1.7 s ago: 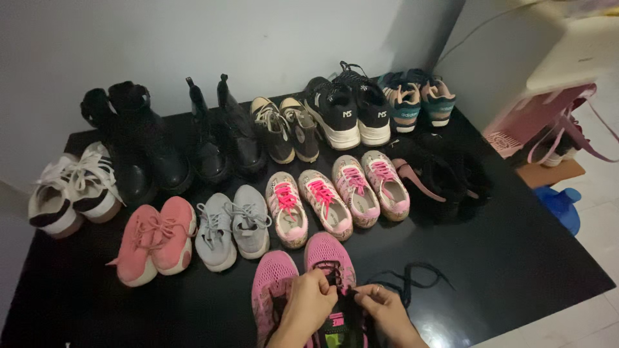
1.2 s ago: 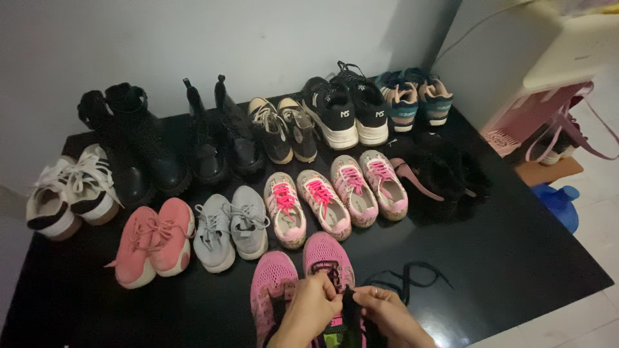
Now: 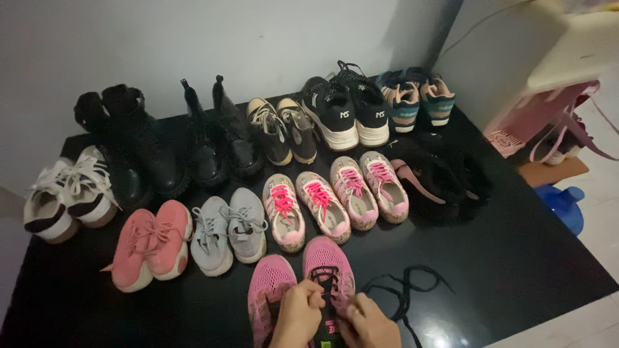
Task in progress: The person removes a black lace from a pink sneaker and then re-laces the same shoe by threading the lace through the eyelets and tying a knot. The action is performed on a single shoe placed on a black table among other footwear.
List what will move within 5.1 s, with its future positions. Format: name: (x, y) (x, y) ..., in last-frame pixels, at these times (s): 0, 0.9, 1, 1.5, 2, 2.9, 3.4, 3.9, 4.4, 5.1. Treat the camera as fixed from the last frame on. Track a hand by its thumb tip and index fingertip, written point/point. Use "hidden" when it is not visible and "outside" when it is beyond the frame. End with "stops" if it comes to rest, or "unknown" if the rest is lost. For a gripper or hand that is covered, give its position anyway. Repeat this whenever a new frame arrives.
pink mesh sneaker: (332, 297) (331, 288) (331, 288) (331, 285) (330, 289) (331, 298) (335, 299) (336, 308) (333, 314) (330, 315)
black shoelace: (327, 283) (324, 279) (324, 279) (325, 280) (326, 283) (342, 289) (342, 287) (325, 291) (327, 309) (312, 307)
left hand: (316, 294)/(318, 293) (334, 297)/(329, 295) (337, 296)/(331, 296) (334, 295)/(332, 294) (334, 302)/(334, 300) (332, 318)/(320, 274) (327, 317)/(309, 289) (330, 326)/(326, 325) (327, 331)/(327, 326) (317, 318)/(308, 310)
right hand: (340, 320)/(345, 306) (351, 306)/(344, 306) (351, 306)/(345, 305) (354, 303)/(348, 301) (349, 302)/(345, 300) (494, 256)/(487, 256) (467, 231)/(459, 232) (328, 290)/(324, 286) (326, 303)/(318, 305) (320, 304)/(311, 297)

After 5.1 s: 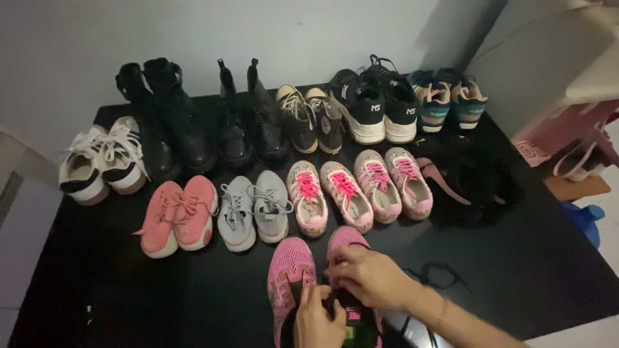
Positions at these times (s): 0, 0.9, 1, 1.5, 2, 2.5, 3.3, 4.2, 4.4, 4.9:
pink mesh sneaker: (352, 301) (357, 288) (357, 288) (361, 287) (358, 291) (357, 292) (360, 297) stops
black shoelace: (339, 289) (354, 273) (353, 274) (355, 270) (351, 272) (346, 268) (351, 276) (355, 288) (353, 286) (356, 276)
left hand: (338, 302)/(330, 293) (338, 299)/(327, 286) (337, 299)/(326, 286) (346, 306)/(348, 273) (337, 301)/(334, 291) (348, 326)/(357, 315) (374, 338)/(378, 333) (320, 301)/(329, 298) (321, 295)/(322, 289) (350, 295)/(348, 281)
right hand: (347, 288)/(338, 280) (398, 323)/(405, 322) (420, 327)/(422, 327) (404, 338)/(399, 337) (375, 307)/(376, 291) (374, 327)/(402, 310) (388, 315)/(383, 311) (403, 297)/(394, 290) (401, 295)/(397, 285) (362, 298)/(351, 287)

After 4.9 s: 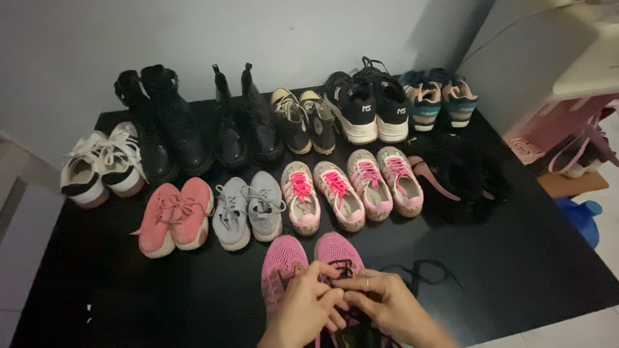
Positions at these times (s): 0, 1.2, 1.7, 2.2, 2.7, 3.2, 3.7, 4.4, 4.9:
pink mesh sneaker: (346, 295) (345, 291) (347, 292) (341, 291) (339, 292) (345, 303) (345, 303) (347, 293) (343, 283)
black shoelace: (342, 274) (340, 282) (341, 281) (333, 281) (326, 286) (344, 272) (343, 271) (336, 276) (337, 275)
left hand: (336, 293)/(335, 279) (325, 317)/(324, 310) (325, 316)/(322, 309) (294, 297)/(295, 291) (145, 261)/(158, 260) (355, 290)/(362, 284) (344, 284)/(342, 290) (347, 296)/(345, 292) (356, 299)/(354, 296)
right hand: (347, 294)/(336, 284) (340, 311)/(339, 306) (340, 319)/(347, 290) (354, 328)/(381, 274) (357, 321)/(378, 283) (351, 275)/(354, 277) (346, 294)/(349, 273) (370, 300)/(367, 303) (371, 300)/(368, 303)

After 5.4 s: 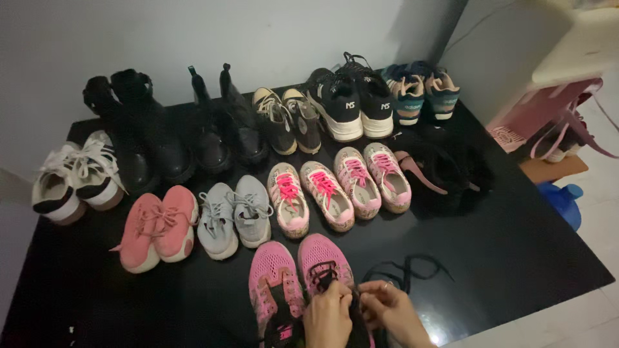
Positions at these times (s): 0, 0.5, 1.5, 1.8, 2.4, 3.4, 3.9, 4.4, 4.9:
left hand: (348, 297)/(344, 292) (343, 298)/(341, 271) (342, 293)/(342, 275) (343, 293)/(347, 281) (360, 310)/(348, 292) (315, 287)/(301, 302) (330, 265)/(340, 275) (332, 313)/(317, 287) (326, 311)/(305, 270)
right hand: (364, 295)/(362, 291) (362, 294)/(358, 295) (357, 296)/(356, 299) (358, 296)/(360, 303) (383, 292)/(383, 290) (376, 244)/(373, 243) (348, 277)/(335, 281) (365, 304)/(357, 290) (362, 305)/(360, 274)

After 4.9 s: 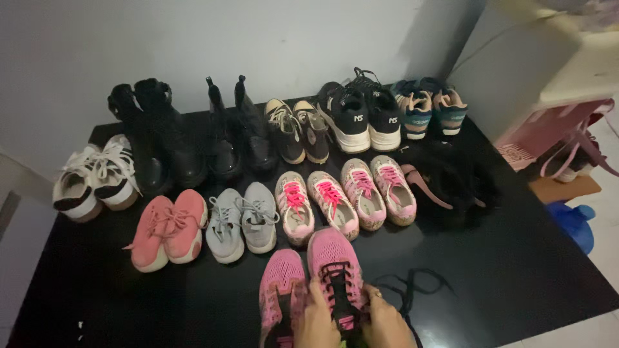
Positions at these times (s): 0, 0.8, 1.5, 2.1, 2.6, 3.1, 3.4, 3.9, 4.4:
left hand: (330, 321)/(311, 278) (331, 308)/(317, 288) (340, 332)/(319, 269) (329, 306)/(323, 281) (331, 309)/(320, 274) (324, 308)/(312, 278) (330, 306)/(314, 267) (328, 303)/(306, 268) (323, 321)/(328, 302)
right hand: (366, 317)/(365, 286) (360, 312)/(360, 274) (370, 326)/(352, 304) (344, 298)/(345, 286) (343, 284)/(343, 284) (361, 295)/(355, 281) (362, 301)/(361, 268) (367, 299)/(356, 270) (372, 318)/(373, 312)

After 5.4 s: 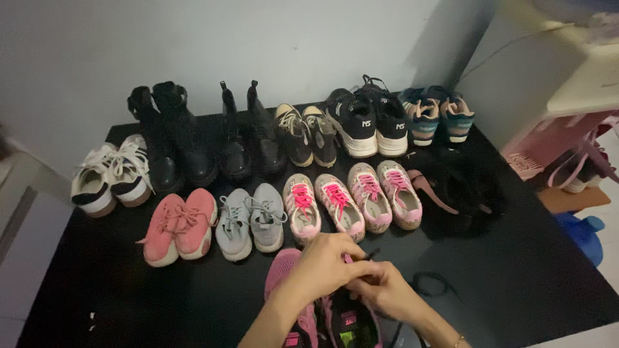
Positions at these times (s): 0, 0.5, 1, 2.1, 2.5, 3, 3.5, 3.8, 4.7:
pink mesh sneaker: (348, 304) (348, 304) (348, 304) (348, 304) (348, 304) (347, 288) (345, 288) (345, 291) (338, 295)
black shoelace: (361, 266) (342, 278) (338, 276) (339, 274) (343, 278) (342, 274) stops
left hand: (366, 264)/(357, 258) (343, 281)/(338, 298) (328, 271)/(328, 279) (329, 292)/(334, 291) (337, 284)/(342, 278) (341, 299)/(339, 291) (340, 291)/(339, 295) (333, 288)/(331, 288) (286, 274)/(258, 232)
right hand: (347, 283)/(345, 285) (357, 307)/(360, 307) (364, 308)/(356, 302) (363, 279)/(359, 290) (350, 290)/(348, 277) (349, 295)/(355, 288) (348, 300)/(353, 293) (356, 301)/(361, 296) (335, 276)/(353, 230)

